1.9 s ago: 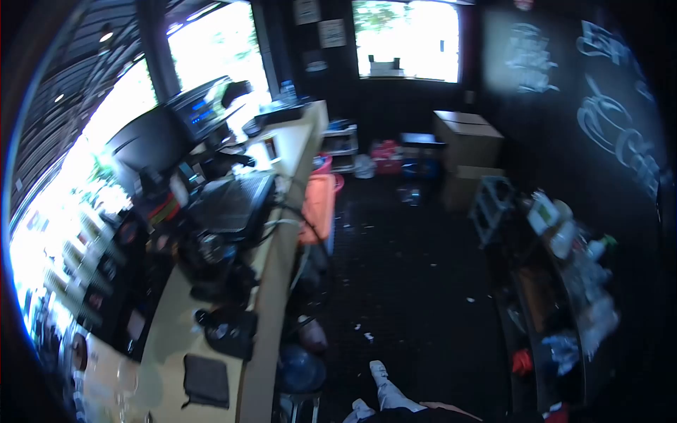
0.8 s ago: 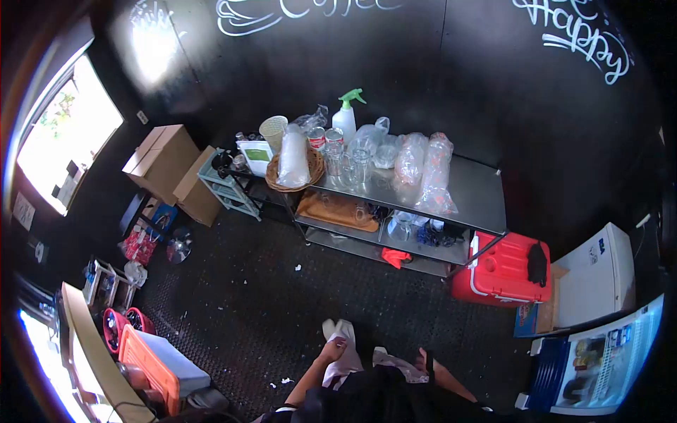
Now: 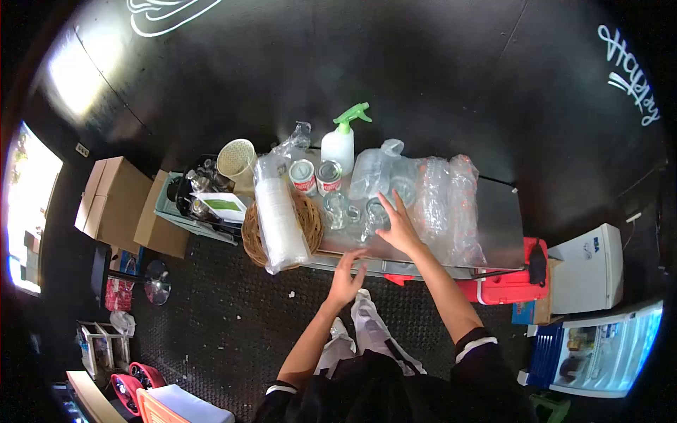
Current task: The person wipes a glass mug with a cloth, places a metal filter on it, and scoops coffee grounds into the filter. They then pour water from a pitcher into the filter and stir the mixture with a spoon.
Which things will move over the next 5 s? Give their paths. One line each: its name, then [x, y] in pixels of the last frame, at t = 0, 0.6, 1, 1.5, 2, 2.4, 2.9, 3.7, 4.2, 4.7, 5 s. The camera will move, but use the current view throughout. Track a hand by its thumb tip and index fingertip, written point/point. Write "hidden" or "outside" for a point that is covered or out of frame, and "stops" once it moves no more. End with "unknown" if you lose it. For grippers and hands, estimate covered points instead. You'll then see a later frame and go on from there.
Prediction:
clear glass mug: [374, 218] [386, 214] [404, 228] [402, 246] [470, 358] outside outside hidden hidden hidden hidden
left hand: [364, 263]/[363, 249] [355, 236]/[356, 230] [363, 231]/[364, 224] [412, 260]/[405, 227] [455, 379]/[494, 349] outside outside unknown
right hand: [379, 225]/[380, 194] [390, 219]/[396, 191] [418, 223]/[422, 220] [428, 257]/[410, 248] [486, 393]/[494, 380] outside outside unknown

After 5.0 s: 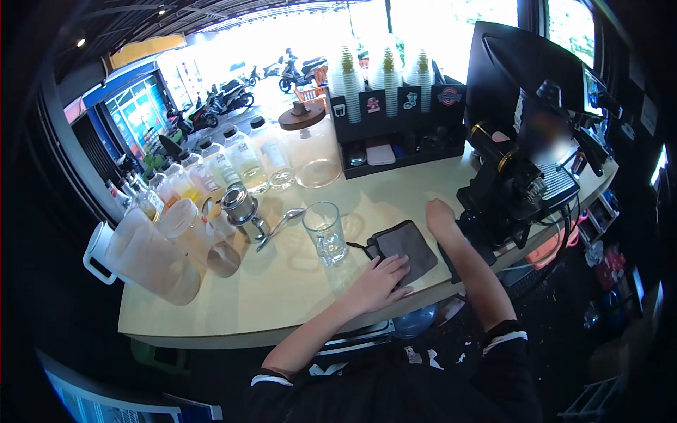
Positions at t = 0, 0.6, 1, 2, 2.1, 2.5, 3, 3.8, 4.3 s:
clear glass mug: [326, 234] [323, 226] [325, 231] [325, 231] [325, 232] [323, 231] [324, 236] [307, 234] [306, 225]
crumpled white tissue: [414, 206] [313, 239] [309, 212] [349, 197] [319, 216] [309, 226] [334, 175] [304, 187] [286, 195]
left hand: [407, 290]/[403, 263] [331, 242]/[302, 208] [330, 242]/[314, 208] [327, 249]/[317, 214] [327, 250]/[317, 215] [325, 248]/[315, 212] [323, 240]/[321, 221] [288, 229]/[312, 221] [302, 233]/[307, 220]
right hand: [433, 211]/[432, 210] [321, 239]/[309, 223] [324, 218]/[313, 206] [363, 213]/[349, 203] [340, 227]/[326, 215] [328, 239]/[312, 228] [333, 195]/[318, 180] [307, 205]/[295, 182] [291, 187]/[285, 186]

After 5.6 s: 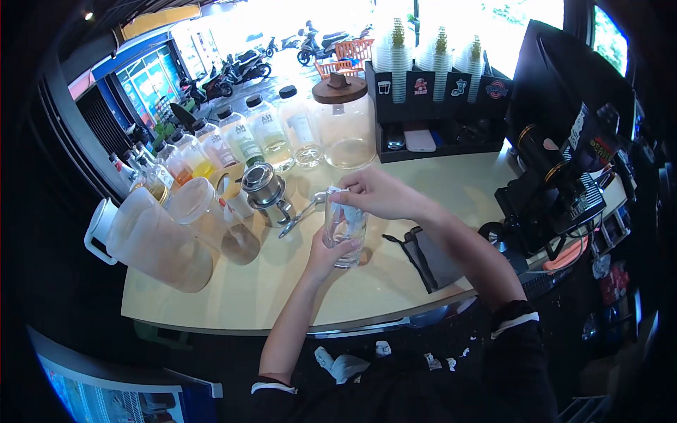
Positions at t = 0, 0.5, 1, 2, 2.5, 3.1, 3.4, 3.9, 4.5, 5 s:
clear glass mug: [345, 229] [346, 235] [339, 227] [333, 227] [355, 244] [348, 226] [346, 224] [335, 225] [326, 236] [315, 242]
crumpled white tissue: [340, 204] [334, 192] [346, 173] [355, 242] [374, 205] [365, 208] [379, 232] [422, 207] stops
left hand: [357, 240]/[347, 213] [318, 219]/[346, 211] [310, 215]/[347, 206] [302, 222]/[337, 212] [320, 224]/[372, 234] [343, 231]/[341, 208] [373, 231]/[334, 204] [363, 229]/[315, 220] [343, 256]/[299, 241] [278, 254]/[273, 247]
right hand: [334, 190]/[336, 197] [334, 241]/[313, 222] [345, 195]/[339, 178] [370, 238]/[355, 231] [378, 203]/[366, 204] [374, 224]/[365, 208] [395, 234]/[385, 224] [422, 211]/[420, 195] [334, 248]/[332, 199] [277, 192]/[260, 155]

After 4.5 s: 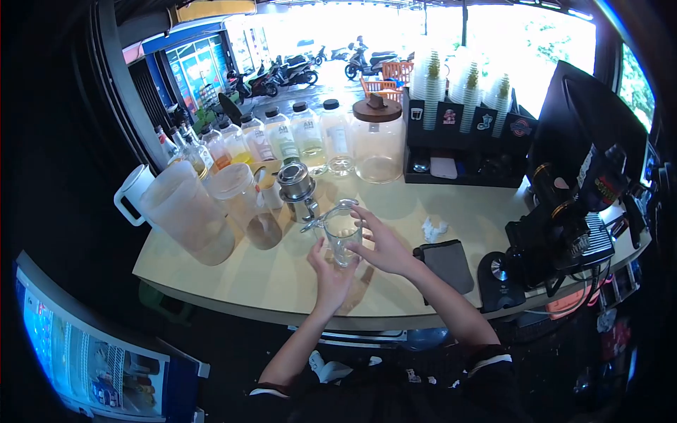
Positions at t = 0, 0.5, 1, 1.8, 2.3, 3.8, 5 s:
metal coffee filter: [295, 182] [295, 182] [293, 184] [329, 186] [332, 217] [343, 207] [343, 207]
round metal filter lid: [293, 172] [293, 172] [286, 174] [326, 170] [327, 202] [393, 211] [379, 243]
left hand: [355, 256]/[318, 236] [298, 242]/[295, 235] [281, 236]/[278, 223] [308, 231]/[308, 212] [313, 236]/[319, 228] [348, 239]/[333, 208] [280, 251]/[257, 234]
right hand: [348, 245]/[354, 203] [308, 188]/[299, 154] [284, 193]/[295, 159] [341, 197]/[316, 162] [350, 225]/[313, 196] [394, 196]/[388, 199] [371, 210]/[374, 203]

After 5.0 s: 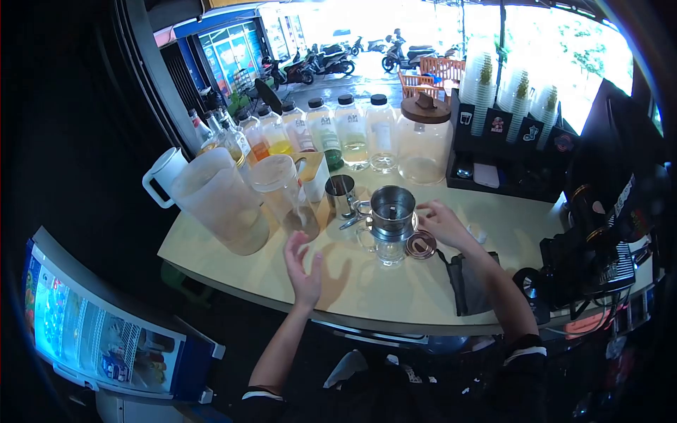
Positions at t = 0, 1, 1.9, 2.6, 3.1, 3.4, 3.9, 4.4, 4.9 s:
clear plastic jar of coffee grounds: [288, 198] [292, 205] [291, 216] [287, 218] [293, 226] [290, 229] [290, 228] [294, 229] [298, 230]
translucent plastic jar lid: [273, 172] [285, 194] [260, 212] [313, 259] stops
left hand: [320, 249]/[296, 230] [308, 225]/[280, 193] [304, 238]/[280, 194] [304, 234]/[276, 196] [307, 234]/[273, 200] stops
right hand: [416, 214]/[418, 207] [272, 224]/[289, 176] [264, 244]/[246, 184] [317, 243]/[326, 231] [278, 250]/[284, 246] [288, 243]/[288, 232] [292, 245]/[293, 238] [291, 238]/[291, 232] [297, 240]/[296, 235]

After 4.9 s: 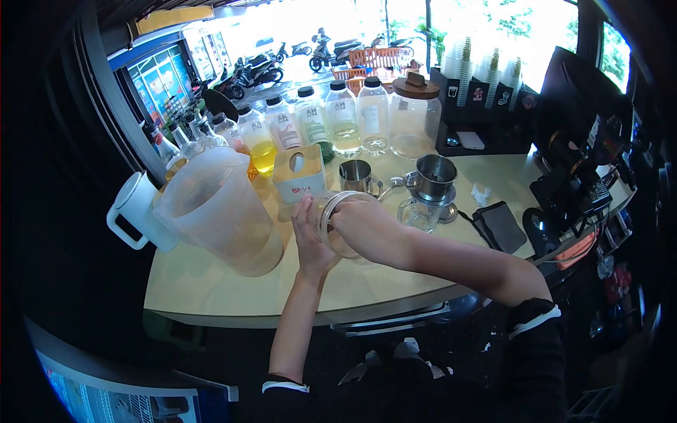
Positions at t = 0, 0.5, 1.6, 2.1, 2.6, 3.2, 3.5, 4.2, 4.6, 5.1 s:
clear plastic jar of coffee grounds: [340, 221] [340, 220] [338, 212] [324, 218] [336, 226] [335, 224] [335, 223] [335, 200] [335, 201] [329, 201]
white plastic spoon: hidden hidden [343, 227] [352, 226] [341, 217] hidden hidden [354, 207] [360, 208] [378, 187]
left hand: [348, 229]/[310, 197] [352, 228]/[314, 196] [350, 225]/[311, 194] [351, 228]/[299, 194] [353, 230]/[307, 203] [352, 231]/[306, 203] [354, 232]/[304, 201] [341, 224]/[296, 195] stops
right hand: [352, 230]/[347, 225] [348, 232]/[344, 227] [357, 221]/[347, 220] [385, 210]/[369, 210] [370, 234]/[363, 225] [350, 237]/[344, 233] [351, 239]/[345, 235] [384, 192]/[373, 194] [395, 191]/[383, 191] [427, 172]/[416, 173]

